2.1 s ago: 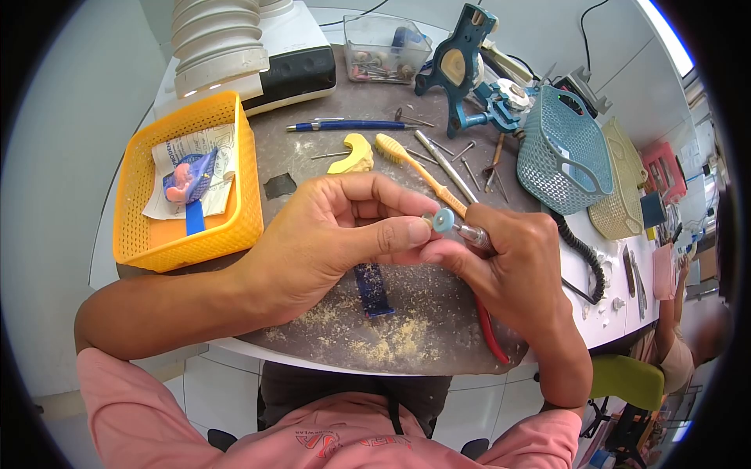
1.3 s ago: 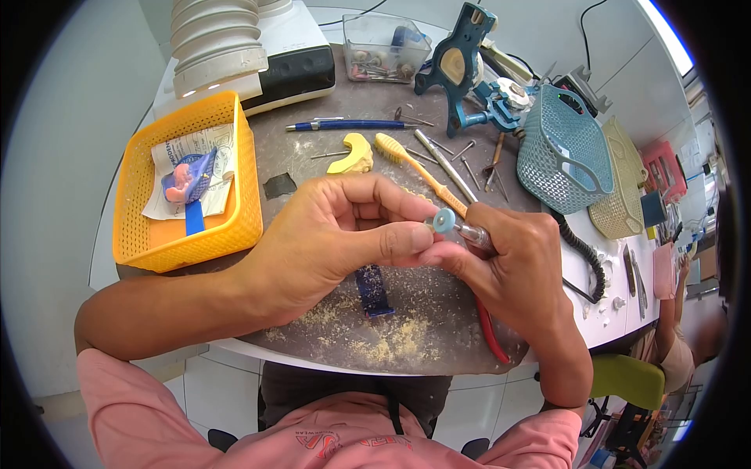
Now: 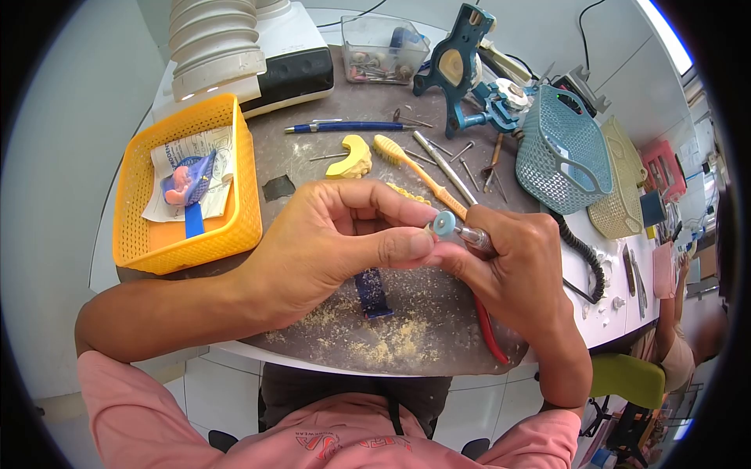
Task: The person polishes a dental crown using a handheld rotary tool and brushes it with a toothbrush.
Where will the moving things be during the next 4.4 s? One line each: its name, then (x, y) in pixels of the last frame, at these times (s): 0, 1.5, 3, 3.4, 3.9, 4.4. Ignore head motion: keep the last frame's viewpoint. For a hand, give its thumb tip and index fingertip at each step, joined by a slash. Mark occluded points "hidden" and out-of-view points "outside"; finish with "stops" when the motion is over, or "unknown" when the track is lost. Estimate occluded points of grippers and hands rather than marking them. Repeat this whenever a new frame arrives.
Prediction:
black and silver rotary handpiece: (485, 243) (489, 238) (494, 185) (484, 185) stops
pale orange toothbrush: (431, 185) (431, 185) (431, 185) (431, 185) (491, 188) (521, 166)
left hand: (423, 241)/(428, 217) (424, 230)/(426, 217) (410, 171)/(416, 156) (415, 176)/(430, 148) (380, 141)/(407, 120) (370, 139)/(397, 119)
right hand: (420, 265)/(476, 250) (422, 267)/(481, 248) (484, 196)/(493, 167) (489, 191)/(496, 174) (488, 192)/(482, 177) (509, 180)/(500, 167)

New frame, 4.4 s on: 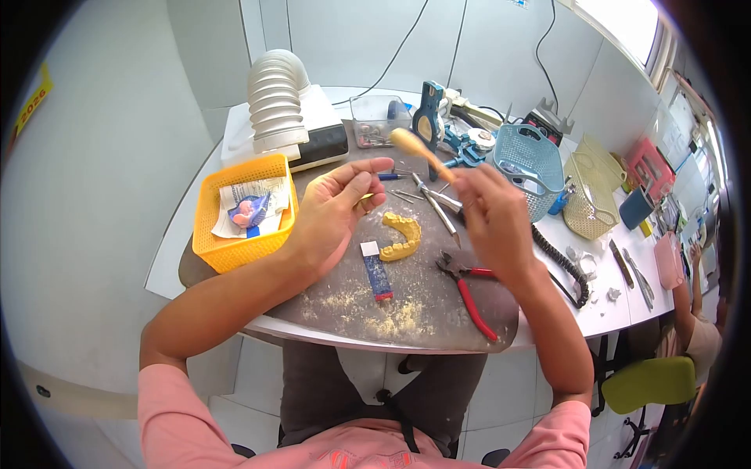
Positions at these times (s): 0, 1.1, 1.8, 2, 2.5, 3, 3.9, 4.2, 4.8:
pale orange toothbrush: (446, 174) (454, 142) (445, 146) (446, 152) (440, 152) (436, 139) (439, 183) (431, 174) (439, 165)
left hand: (369, 177)/(385, 165) (278, 225)/(281, 200) (292, 335)/(288, 331) (318, 351)/(319, 340) (301, 359)/(286, 346) (394, 407)/(386, 417) (407, 212)/(410, 199) (397, 209)/(395, 189) (385, 190)/(382, 184)
right hand: (455, 190)/(451, 184) (450, 184)/(449, 181) (447, 190)/(446, 185) (449, 190)/(447, 186) (464, 188)/(466, 180) (468, 180)/(471, 173) (424, 198)/(426, 190) (400, 199)/(405, 194) (396, 178)/(393, 192)

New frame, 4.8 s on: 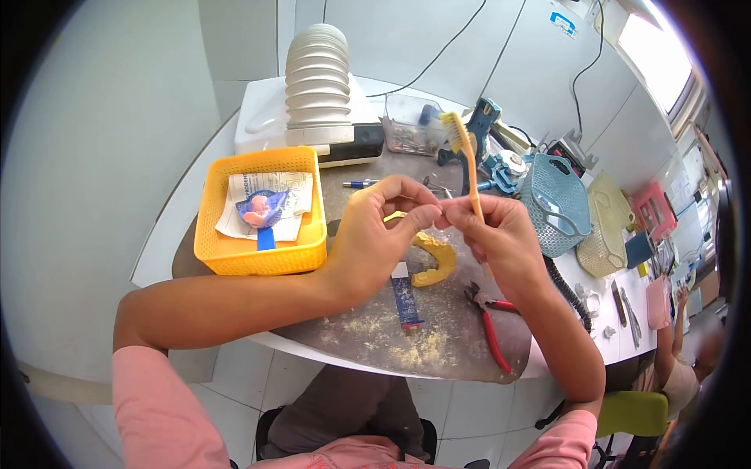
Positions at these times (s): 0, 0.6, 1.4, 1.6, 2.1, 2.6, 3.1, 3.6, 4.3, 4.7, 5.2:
pale orange toothbrush: (473, 185) (490, 212) (480, 223) (474, 227) (495, 213) (506, 205) (505, 209) (508, 212) (499, 225) (511, 208) (523, 220)
left hand: (436, 214)/(431, 206) (431, 215)/(429, 203) (422, 204)/(421, 201) (421, 205)/(421, 203) (424, 208)/(420, 204) (445, 241)/(444, 239) (363, 265)/(380, 261) (363, 269)/(380, 261) (487, 231)/(480, 221) (467, 201)/(466, 210) (489, 241)/(483, 225)
right hand: (450, 203)/(441, 216) (504, 224)/(494, 219) (495, 239)/(485, 223) (492, 242)/(480, 225) (504, 233)/(496, 211) (518, 223)/(514, 201) (522, 229)/(518, 208) (524, 230)/(519, 211) (489, 245)/(489, 221) (491, 227)/(495, 214) (497, 230)/(497, 217)

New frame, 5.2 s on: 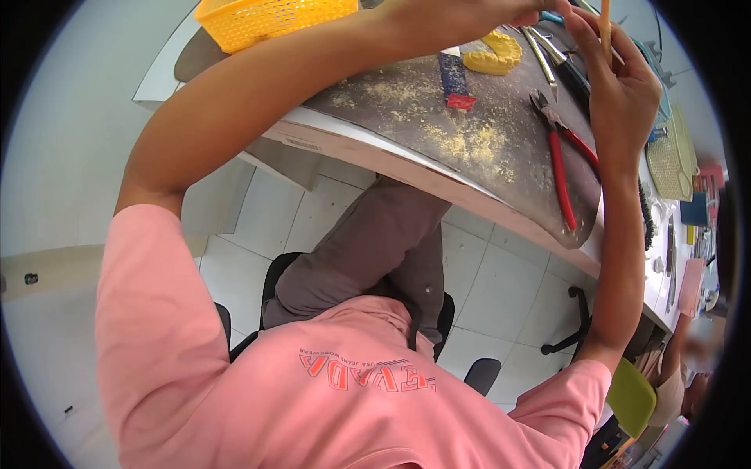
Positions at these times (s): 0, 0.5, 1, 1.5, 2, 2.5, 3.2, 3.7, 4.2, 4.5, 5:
pale orange toothbrush: (606, 23) (603, 20) outside (561, 21) (560, 23) (561, 19) (552, 21) (579, 19) (578, 24) (573, 23) (583, 19)
left hand: (567, 3)/outside (558, 22)/(559, 11) outside outside outside outside outside outside outside outside outside
right hand: (575, 19)/(573, 16) (573, 21)/(557, 32) outside/(553, 9) (574, 37)/(567, 37) (582, 44)/(575, 36) (579, 46)/(570, 40) (582, 46)/(577, 32) (579, 46)/(573, 25) (585, 47)/(577, 24) (589, 47)/(583, 33) (561, 26)/(554, 18)

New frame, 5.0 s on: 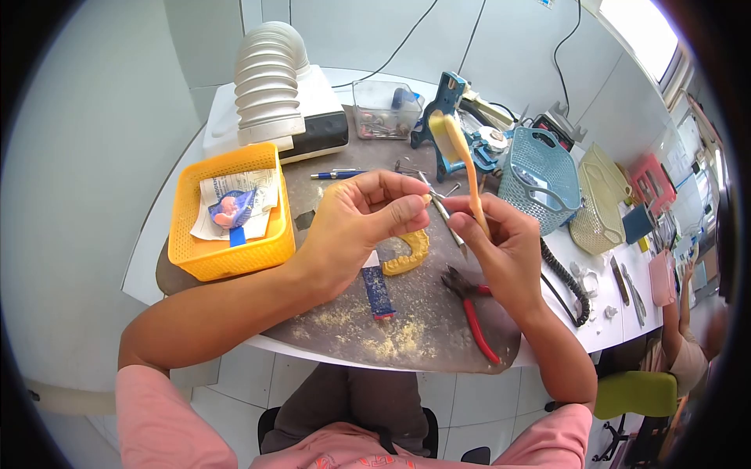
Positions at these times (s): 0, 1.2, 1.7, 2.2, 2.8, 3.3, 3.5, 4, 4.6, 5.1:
small dental crown: (427, 198) hidden (410, 182) (400, 175) (400, 174) (402, 172) (403, 172) hidden hidden hidden
pale orange toothbrush: (474, 195) (469, 193) (496, 176) (455, 207) (473, 195) (454, 212) (494, 188) (483, 186) (482, 191) (476, 197)
left hand: (417, 200)/(421, 191) (430, 226)/(433, 208) (402, 183)/(409, 178) (387, 174)/(399, 168) (393, 179)/(403, 173) (395, 178)/(403, 169) (393, 177)/(403, 170) (370, 240)/(381, 221) (324, 238)/(333, 234) (345, 235)/(354, 225)
right hand: (453, 219)/(449, 204) (447, 220)/(440, 224) (475, 212)/(472, 209) (478, 235)/(463, 204) (489, 225)/(481, 192) (487, 227)/(477, 197) (499, 217)/(491, 188) (499, 212)/(494, 186) (503, 215)/(498, 191) (502, 220)/(494, 197)

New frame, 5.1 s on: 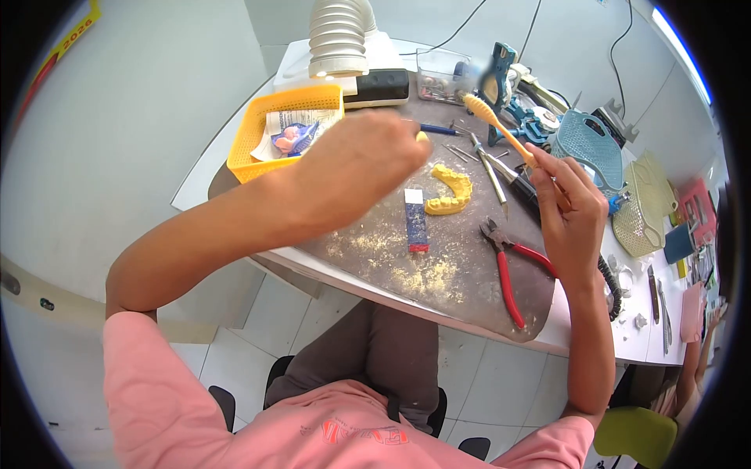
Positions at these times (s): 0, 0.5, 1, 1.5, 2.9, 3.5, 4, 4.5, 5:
small dental crown: hidden (466, 121) hidden hidden (449, 120) (449, 120) (449, 124) (450, 121) (452, 119)
pale orange toothbrush: (518, 145) (540, 146) (482, 118) (467, 133) (526, 141) (533, 143) (506, 154) stops
left hand: (393, 160)/(403, 153) (462, 116)/(468, 132) (454, 126)/(461, 136) (447, 128)/(453, 127) (440, 116)/(450, 121) (441, 116)/(451, 122) (442, 118)/(452, 123) (444, 121)/(450, 121) (445, 119)/(447, 117)
right hand: (541, 171)/(534, 147) (516, 164)/(517, 141) (464, 141)/(464, 128) (460, 147)/(459, 124) (539, 169)/(531, 135) (545, 169)/(538, 134) (535, 176)/(525, 144) (534, 172)/(525, 141) (522, 183)/(510, 162)

